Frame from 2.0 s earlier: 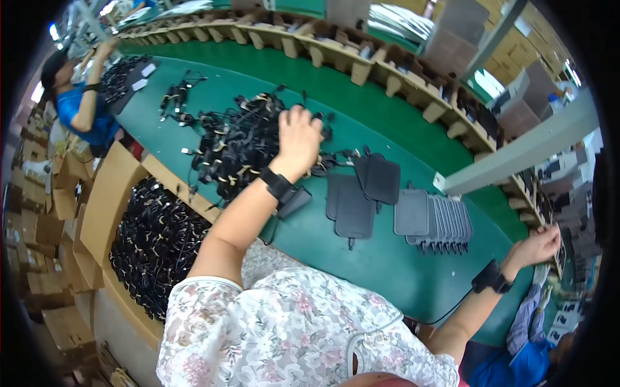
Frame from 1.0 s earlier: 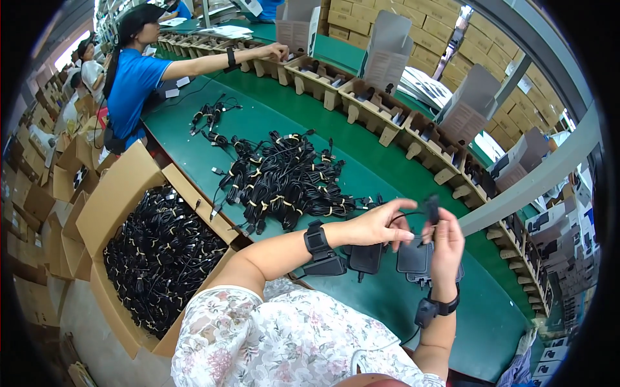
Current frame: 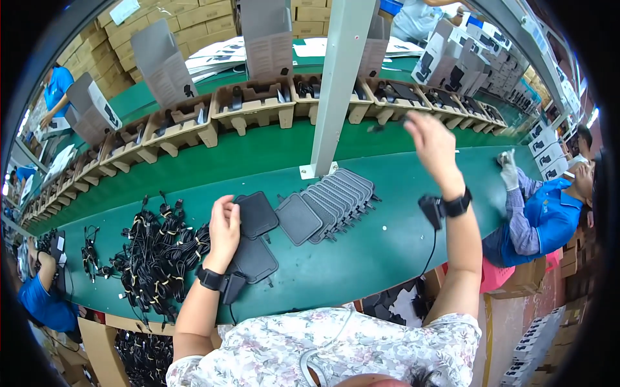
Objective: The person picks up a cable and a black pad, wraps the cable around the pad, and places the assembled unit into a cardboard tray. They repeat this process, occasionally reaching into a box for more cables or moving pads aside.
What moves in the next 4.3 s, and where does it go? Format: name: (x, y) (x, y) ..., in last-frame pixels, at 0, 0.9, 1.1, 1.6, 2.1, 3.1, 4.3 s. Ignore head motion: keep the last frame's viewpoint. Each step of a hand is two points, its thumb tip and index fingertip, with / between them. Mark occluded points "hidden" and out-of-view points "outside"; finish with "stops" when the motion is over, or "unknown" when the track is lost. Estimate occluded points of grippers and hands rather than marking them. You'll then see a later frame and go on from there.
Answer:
left hand: (238, 209)/(234, 200) (219, 218)/(220, 218) (216, 217)/(216, 213) (210, 212)/(212, 211) (206, 220)/(206, 219) (199, 212)/(201, 210) (196, 217)/(198, 214)
right hand: (407, 126)/(410, 116) (375, 92)/(377, 92) (364, 91)/(369, 92) (369, 89)/(374, 89) (376, 96)/(375, 95) (381, 147)/(382, 131) (386, 108)/(395, 99)

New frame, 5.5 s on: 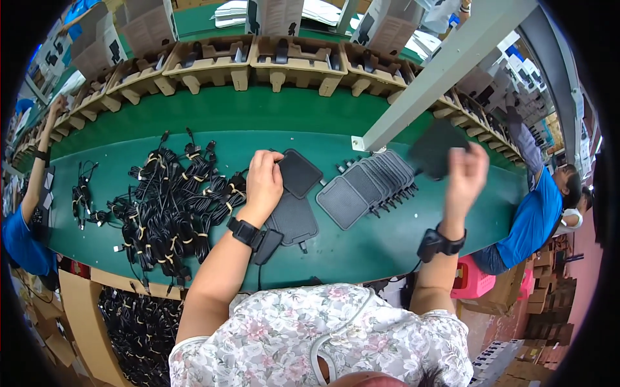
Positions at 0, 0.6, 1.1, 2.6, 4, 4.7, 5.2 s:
black rectangular pad: (438, 148) (411, 66) hidden hidden hidden hidden hidden
black rectangular pad: (298, 173) (298, 173) (298, 173) (298, 173) (298, 173) (298, 173) (272, 171)
left hand: (275, 165)/(279, 157) (269, 167)/(274, 160) (275, 163)/(278, 154) (321, 163)/(320, 134) (223, 174)/(229, 162) (224, 176)/(231, 163) (244, 173)/(259, 155)
right hand: (455, 151)/(464, 143) (422, 63)/(427, 63) (408, 91)/(413, 81) (337, 166)/(332, 142) (379, 59)/(378, 53) (369, 60)/(374, 62) (386, 76)/(389, 65)

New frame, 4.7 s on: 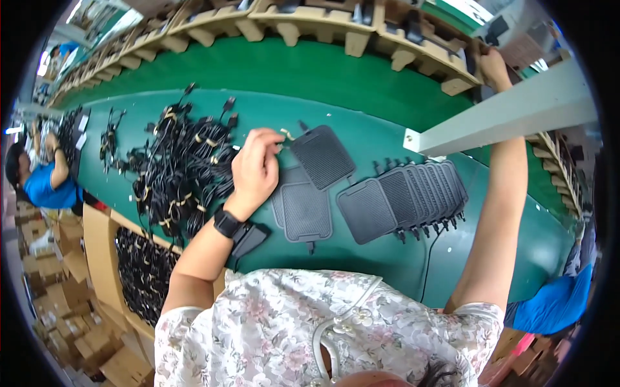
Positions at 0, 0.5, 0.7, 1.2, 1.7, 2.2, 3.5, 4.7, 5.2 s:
black rectangular pad: (323, 157) (329, 157) (343, 142) (345, 113) (392, 170) (446, 190) (490, 54) hidden hidden
left hand: (268, 150)/(279, 137) (294, 151)/(318, 134) (310, 147)/(325, 131) (323, 127)/(324, 113) (356, 152)/(357, 143) (369, 205)/(374, 190) unknown
right hand: (475, 49)/(479, 53) (493, 77)/(499, 66) (507, 119)/(511, 108) (444, 185)/(438, 177) (407, 187)/(421, 154) (458, 206)/(472, 191) (500, 57)/(504, 63) (513, 164)/(513, 151) (461, 159)/(454, 150)

